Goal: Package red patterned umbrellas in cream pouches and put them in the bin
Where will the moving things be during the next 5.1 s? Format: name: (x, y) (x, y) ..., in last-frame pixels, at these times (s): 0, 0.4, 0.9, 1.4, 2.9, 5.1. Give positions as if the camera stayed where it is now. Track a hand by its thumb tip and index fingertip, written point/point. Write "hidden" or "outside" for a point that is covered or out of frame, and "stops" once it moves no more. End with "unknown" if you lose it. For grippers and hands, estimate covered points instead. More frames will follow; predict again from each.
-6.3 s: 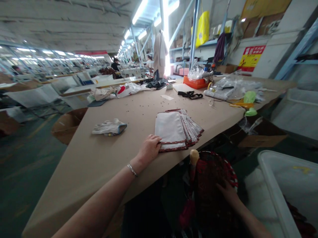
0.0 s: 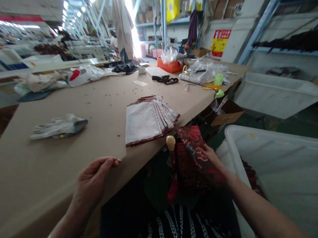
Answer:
red patterned pouch with white lining: (199, 155) (190, 166) (188, 166) (188, 166) hidden hidden
red patterned pouch with white lining: (142, 122) (142, 122) (142, 122) (141, 117) (177, 172) (168, 153)
left hand: (112, 159)/(114, 163) (120, 154)/(122, 152) (129, 145)/(133, 143) (129, 131)/(134, 132) (173, 164)/(169, 166) (164, 157)/(159, 145)
right hand: (197, 148)/(196, 147) (198, 153)/(200, 151) (196, 170)/(195, 167) (141, 136)/(135, 125) (185, 161)/(171, 168) (175, 155)/(173, 159)

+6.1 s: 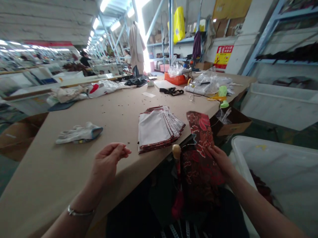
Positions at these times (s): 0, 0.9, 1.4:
red patterned pouch with white lining: (205, 147) (196, 172) (196, 172)
left hand: (125, 144)/(125, 147) (143, 147)/(148, 146) (144, 146)/(148, 146)
right hand: (207, 147)/(204, 147) (204, 182)/(203, 177) (199, 187)/(197, 183)

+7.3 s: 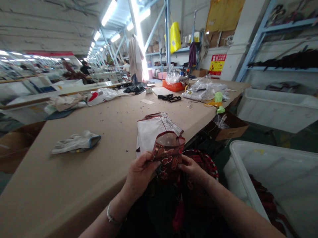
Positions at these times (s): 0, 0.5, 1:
red patterned pouch with white lining: (168, 156) (185, 169) (197, 178)
left hand: (158, 166)/(155, 169) (137, 155)/(136, 157) (144, 155)/(147, 153)

